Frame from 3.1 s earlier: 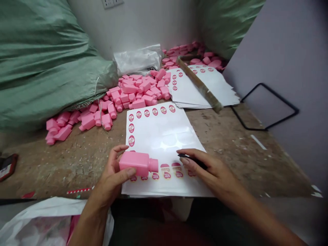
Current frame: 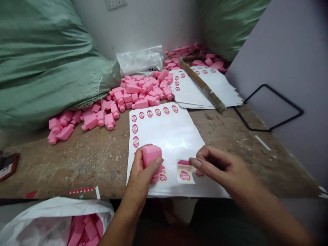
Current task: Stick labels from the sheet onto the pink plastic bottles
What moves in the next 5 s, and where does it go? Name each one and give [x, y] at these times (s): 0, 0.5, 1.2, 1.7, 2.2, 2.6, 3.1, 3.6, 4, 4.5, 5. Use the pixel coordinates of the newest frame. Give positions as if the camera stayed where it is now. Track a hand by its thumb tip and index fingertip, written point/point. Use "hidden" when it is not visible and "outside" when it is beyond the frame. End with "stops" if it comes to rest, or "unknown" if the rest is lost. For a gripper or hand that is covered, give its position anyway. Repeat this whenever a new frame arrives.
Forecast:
black peeling tool: [211, 163] [204, 173] [201, 168] [188, 162] [189, 166] [190, 169] [183, 168] [184, 168] [180, 168] [204, 163] [198, 164]
pink plastic bottle: [152, 158] [169, 180] [172, 185] hidden hidden hidden hidden hidden hidden hidden hidden
pink plastic bottle: [109, 121] [109, 121] [109, 121] [109, 121] [107, 118] [144, 151] [150, 154] [152, 155] [150, 154] [160, 163] [168, 171]
pink and cream label: [184, 172] [174, 182] [174, 181] hidden hidden hidden hidden hidden hidden hidden hidden
pink and cream label: [163, 175] [163, 175] [163, 175] [163, 175] [163, 175] [163, 175] [163, 175] [165, 171] [165, 173] [176, 173] [171, 172]
left hand: [161, 156]/[154, 149] [148, 155]/[169, 154] [191, 192]/[173, 161] [84, 216]/[90, 189] [116, 118]/[112, 114] [141, 141]/[143, 137] [155, 150]/[152, 143] [156, 150]/[153, 143] [150, 147]/[150, 142] [155, 148]/[159, 145] [150, 150]/[167, 149]
right hand: [190, 158]/[202, 170] [182, 166]/[194, 179] [184, 163]/[190, 166] [175, 164]/[176, 157] unknown

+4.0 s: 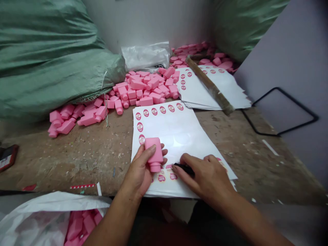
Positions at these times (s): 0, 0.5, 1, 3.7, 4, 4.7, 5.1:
black peeling tool: [185, 169] [213, 165] [207, 166] hidden [185, 166] [189, 172] [183, 170]
pink plastic bottle: [154, 153] [166, 163] [175, 172] hidden hidden hidden hidden
pink plastic bottle: hidden hidden hidden [114, 149] [116, 149] [135, 157] [147, 158]
pink and cream label: [172, 173] [184, 173] [179, 172] hidden hidden hidden hidden
left hand: [155, 146]/[155, 141] [163, 147]/[165, 144] [158, 148]/[174, 149] [98, 109]/[91, 106] [117, 156]/[112, 146] [139, 153]/[137, 143] [149, 154]/[144, 143]
right hand: [177, 165]/[182, 169] [189, 159]/[203, 172] [185, 158]/[197, 169] unknown

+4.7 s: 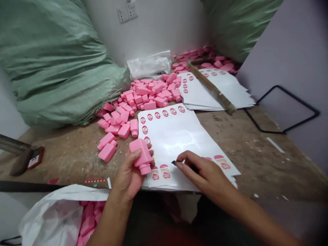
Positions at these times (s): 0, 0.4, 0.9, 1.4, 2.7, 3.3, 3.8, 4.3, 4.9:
black peeling tool: [188, 165] [184, 166] [183, 165] [182, 166] [192, 159] [185, 157] [174, 161] [176, 167] [173, 168]
pink plastic bottle: [140, 155] [151, 157] [155, 158] [154, 158] [169, 171] [163, 182] hidden hidden hidden
pink plastic bottle: [108, 152] [108, 152] [108, 152] [108, 152] [108, 152] [108, 152] [105, 150] [121, 150] [142, 156]
left hand: [142, 148]/[141, 141] [152, 150]/[148, 142] [155, 151]/[152, 144] [153, 151]/[151, 143] [158, 151]/[164, 148] [169, 185]/[159, 161] [110, 159]/[103, 149] [120, 143]/[126, 139] [148, 152]/[145, 144]
right hand: [179, 160]/[179, 163] [177, 162]/[176, 164] [176, 162]/[177, 166] [174, 163]/[177, 166] [172, 155]/[184, 165] [172, 156]/[183, 161] [165, 158]/[167, 162] [168, 164]/[167, 165] [167, 164]/[168, 168]

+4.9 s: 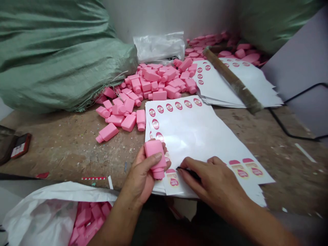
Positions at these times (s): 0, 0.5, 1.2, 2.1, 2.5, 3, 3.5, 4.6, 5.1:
black peeling tool: [191, 173] [191, 173] [223, 172] [213, 170] [201, 167] [190, 163] [183, 150] [181, 151] [204, 149]
white label sheet: [195, 142] [196, 142] [198, 142] [198, 142] [198, 142] [198, 142] [196, 143] [196, 141] [202, 144]
pink plastic bottle: [155, 157] [155, 158] [168, 172] [180, 178] [166, 202] hidden hidden hidden hidden
pink plastic bottle: [108, 133] [108, 133] [108, 133] [108, 133] [108, 133] [105, 133] [138, 134] [150, 138] [154, 139]
pink and cream label: [173, 178] [173, 178] [191, 183] [185, 176] [168, 200] hidden hidden hidden hidden
pink and cream label: [165, 156] [165, 156] [165, 156] [165, 156] [165, 156] [165, 156] [165, 156] [166, 156] [179, 159]
left hand: [162, 153]/[157, 141] [159, 152]/[154, 140] [162, 151]/[166, 145] [190, 177]/[176, 152] [167, 194]/[162, 172] [109, 139]/[103, 127] [135, 126]/[139, 123] [151, 131]/[153, 128] [158, 133]/[156, 127]
right hand: [183, 168]/[182, 172] [182, 169]/[184, 173] [194, 164]/[212, 176] [192, 158]/[202, 169] [186, 164]/[194, 168] [177, 159]/[179, 163] [177, 148]/[176, 150] [174, 148]/[176, 151] [181, 146]/[195, 155]

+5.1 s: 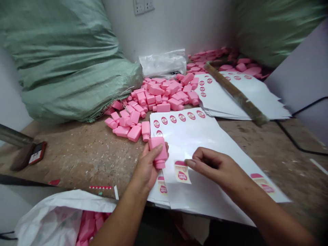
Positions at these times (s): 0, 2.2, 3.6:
black peeling tool: [206, 163] [285, 166] [230, 174]
pink plastic bottle: [135, 133] [134, 133] [174, 167]
left hand: [162, 145]/[160, 139] [135, 141]/[128, 132] [184, 168]/[175, 149]
right hand: [184, 159]/[198, 169] [264, 157]/[267, 160] [223, 173]/[217, 170]

